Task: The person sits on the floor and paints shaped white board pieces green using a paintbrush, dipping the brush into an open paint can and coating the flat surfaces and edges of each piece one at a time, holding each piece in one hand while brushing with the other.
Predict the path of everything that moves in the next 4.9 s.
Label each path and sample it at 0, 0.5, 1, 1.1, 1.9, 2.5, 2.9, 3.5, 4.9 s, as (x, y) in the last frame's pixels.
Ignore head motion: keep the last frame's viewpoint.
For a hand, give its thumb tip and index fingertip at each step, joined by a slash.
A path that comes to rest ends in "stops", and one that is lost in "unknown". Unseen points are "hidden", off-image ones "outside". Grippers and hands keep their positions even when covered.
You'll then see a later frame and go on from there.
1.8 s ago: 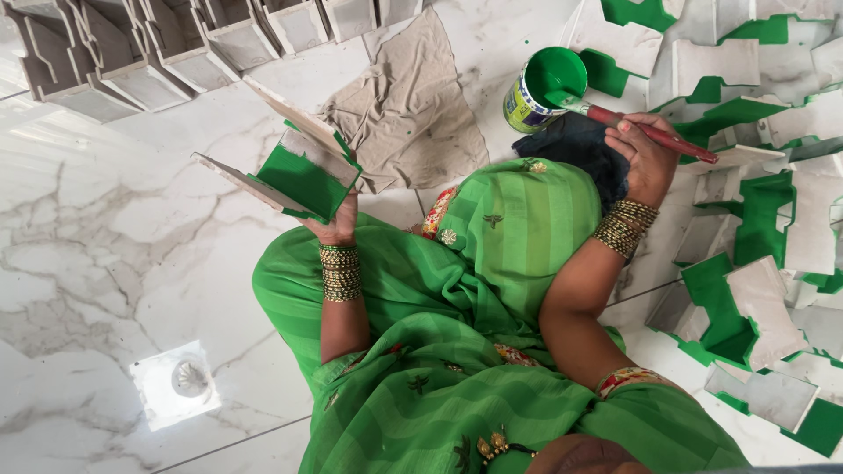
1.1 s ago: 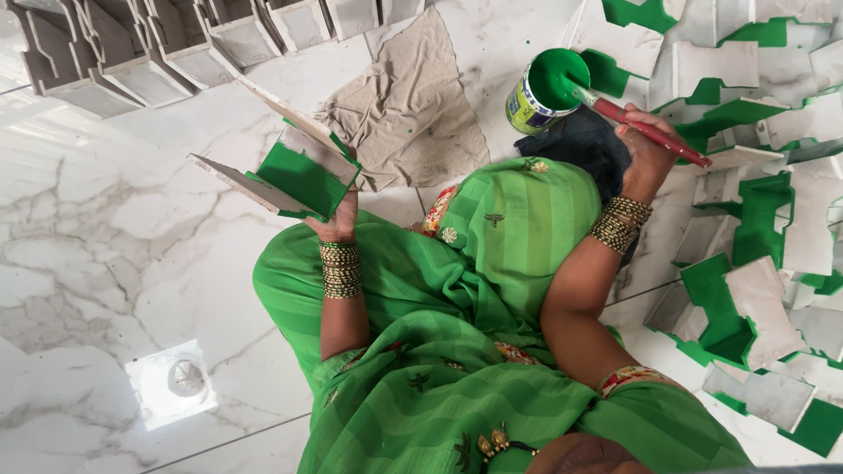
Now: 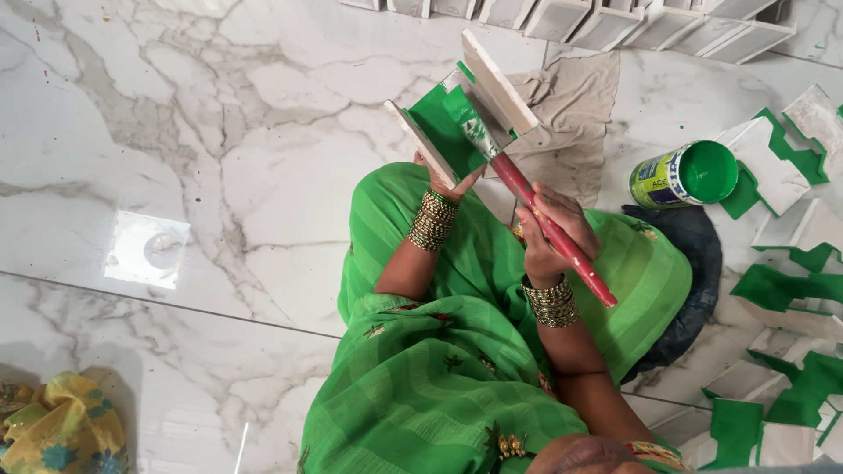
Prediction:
red-handled paintbrush: (529, 195) (525, 186) (524, 183) (528, 187) (538, 188) (559, 223) (553, 215) (573, 255) (540, 240)
left hand: (414, 138)/(455, 116) (431, 129)/(466, 113) (428, 126)/(467, 107) (427, 126)/(465, 107) (421, 135)/(455, 112) (424, 138)/(461, 111) (422, 144)/(458, 117) (420, 147)/(455, 115) (414, 144)/(449, 120)
right hand: (520, 202)/(542, 198) (519, 192)/(539, 186) (519, 190)/(540, 184) (524, 191)/(543, 186) (532, 191)/(552, 185) (549, 222)/(572, 216) (542, 214)/(564, 207) (554, 252)/(582, 249) (522, 226)/(539, 219)

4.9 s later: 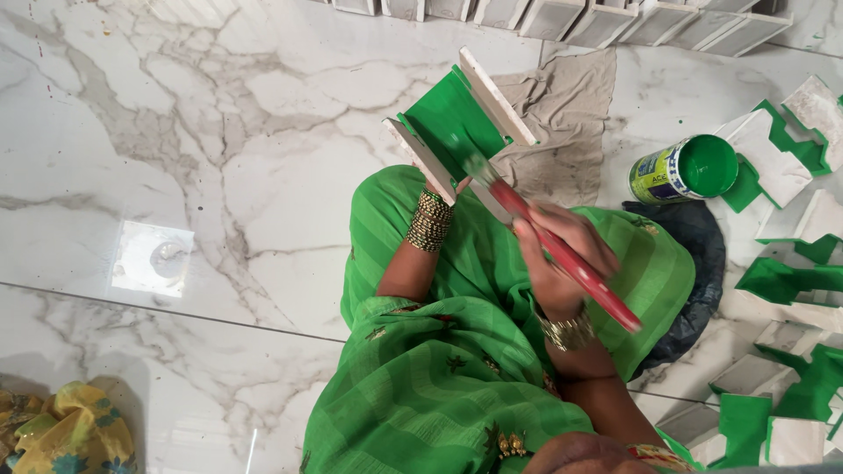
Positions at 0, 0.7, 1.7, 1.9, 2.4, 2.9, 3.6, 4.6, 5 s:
red-handled paintbrush: (540, 230) (501, 209) (549, 215) (606, 262) (517, 199) (497, 166) (487, 162) (547, 184) (498, 152)
white and green U-shaped board piece: (456, 124) (453, 132) (457, 114) (470, 100) (482, 79) (488, 80) (483, 77) (466, 75) (468, 74)
left hand: (412, 142)/(447, 117) (417, 126)/(458, 102) (412, 136)/(449, 109) (416, 125)/(443, 113) (426, 101)/(452, 94) (428, 103)/(456, 96) (425, 104)/(453, 96) (414, 108)/(443, 92) (416, 108)/(445, 93)
right hand: (521, 218)/(539, 209) (481, 205)/(499, 193) (533, 210)/(555, 203) (582, 245)/(609, 237) (514, 219)/(508, 214) (498, 181)/(493, 175) (486, 178)/(477, 167) (521, 179)/(550, 170) (479, 152)/(499, 143)

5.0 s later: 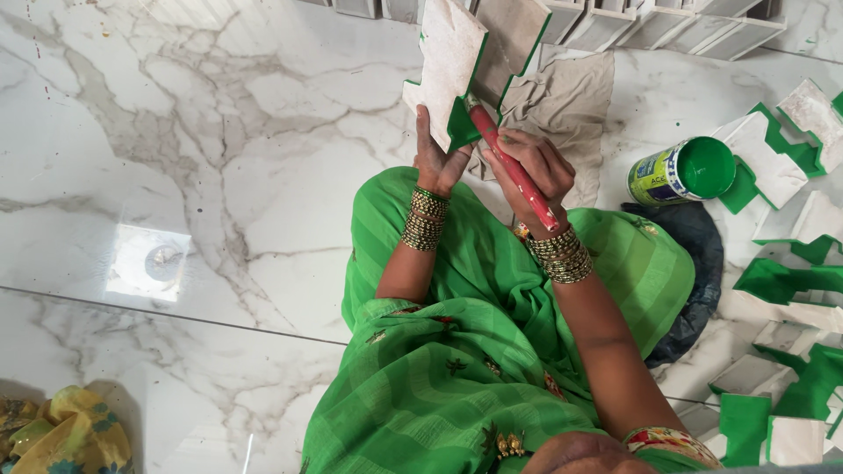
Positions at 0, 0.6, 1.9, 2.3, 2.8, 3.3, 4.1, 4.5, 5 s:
red-handled paintbrush: (503, 151) (497, 150) (558, 228) (525, 195) (523, 189) (511, 188) (515, 209) (522, 215) (511, 203)
right hand: (484, 151)/(504, 142) (481, 149)/(496, 140) (537, 218)/(560, 221) (514, 195)/(531, 195) (509, 193)/(527, 189) (498, 194)/(515, 193) (504, 218)/(522, 221) (512, 219)/(529, 226) (500, 211)/(517, 215)

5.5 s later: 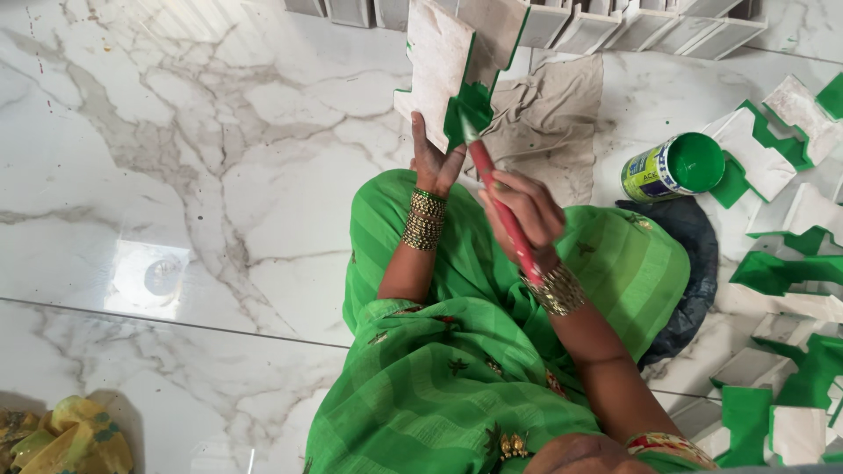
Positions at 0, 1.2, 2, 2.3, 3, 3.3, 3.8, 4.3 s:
red-handled paintbrush: (495, 188) (528, 190) (513, 189) (510, 196) (528, 194) (518, 200) (515, 140) (597, 224)
right hand: (483, 191)/(499, 190) (516, 191)/(533, 192) (502, 197)/(517, 197) (498, 202)/(516, 204) (515, 194)/(533, 197) (504, 205)/(525, 207) (499, 132)/(521, 130) (575, 201)/(601, 206)

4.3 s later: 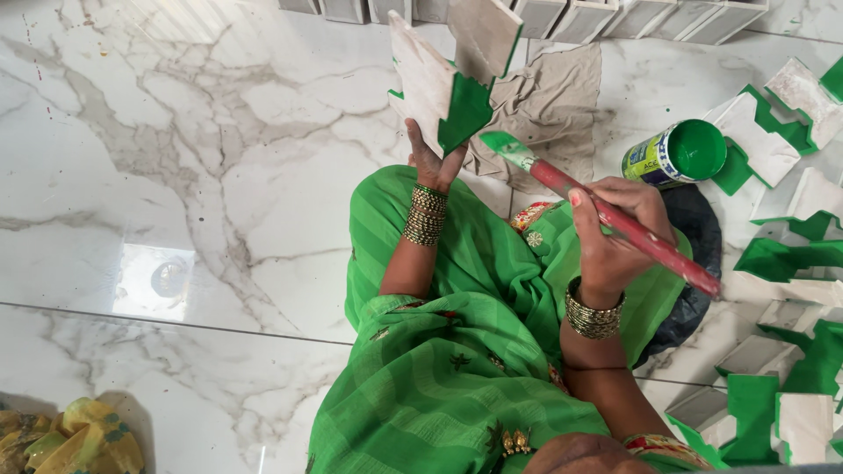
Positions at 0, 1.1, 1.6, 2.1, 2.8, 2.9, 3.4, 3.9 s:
red-handled paintbrush: (597, 211) (522, 209) (532, 224) (790, 196) (736, 158) (735, 159) (775, 197) (765, 214)
white and green U-shaped board piece: (452, 79) (430, 112) (433, 107) (436, 94) (475, 81) stops
left hand: (405, 121)/(435, 98) (435, 120)/(461, 103) (402, 128)/(442, 104) (393, 129)/(429, 106) (433, 107)/(458, 95) (433, 109)/(456, 96) (430, 113)/(452, 98) (428, 115)/(450, 100)
right hand: (573, 187)/(601, 192) (492, 206)/(514, 188) (513, 229)/(530, 210) (765, 183)/(798, 183) (720, 155)/(740, 153) (718, 154)/(737, 152) (769, 191)/(790, 191) (773, 214)/(781, 215)

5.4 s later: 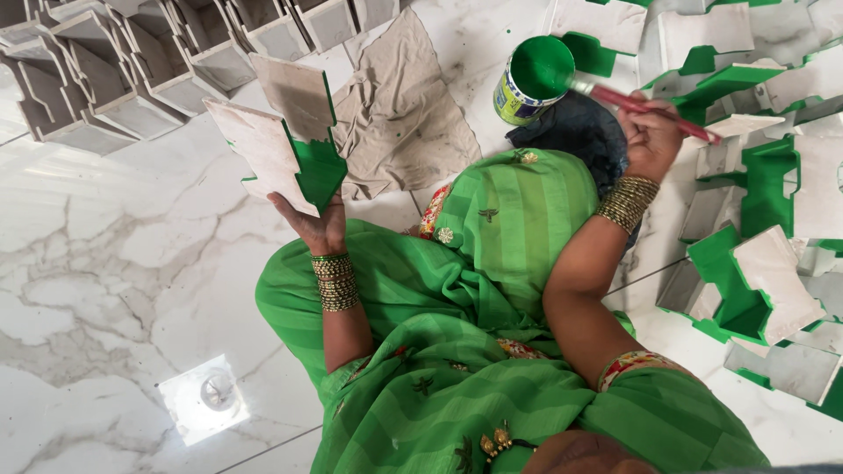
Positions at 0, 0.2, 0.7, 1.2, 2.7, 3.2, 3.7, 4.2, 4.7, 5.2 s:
red-handled paintbrush: (632, 107) (628, 102) (528, 108) (381, 183) (364, 198) (375, 204) (384, 203) (380, 197) (381, 196) (357, 201)
white and green U-shaped board piece: (291, 141) (293, 141) (295, 120) (303, 119) (301, 118) (299, 119) (298, 118) (297, 119) (287, 123) (294, 121)
left hand: (267, 198)/(285, 162) (271, 196)/(293, 164) (283, 182)/(299, 154) (293, 178)/(311, 151) (293, 181)/(312, 153) (292, 181)/(310, 152) (292, 182)/(311, 153) (292, 182)/(310, 152) (282, 185)/(299, 151) (290, 183)/(307, 154)
right hand: (640, 113)/(654, 99) (636, 113)/(649, 100) (557, 121)/(571, 107) (374, 190)/(381, 178) (355, 202)/(358, 195) (367, 207)/(373, 201) (379, 206)/(386, 203) (373, 202)/(380, 198) (378, 200)/(384, 196) (348, 204)/(352, 196)

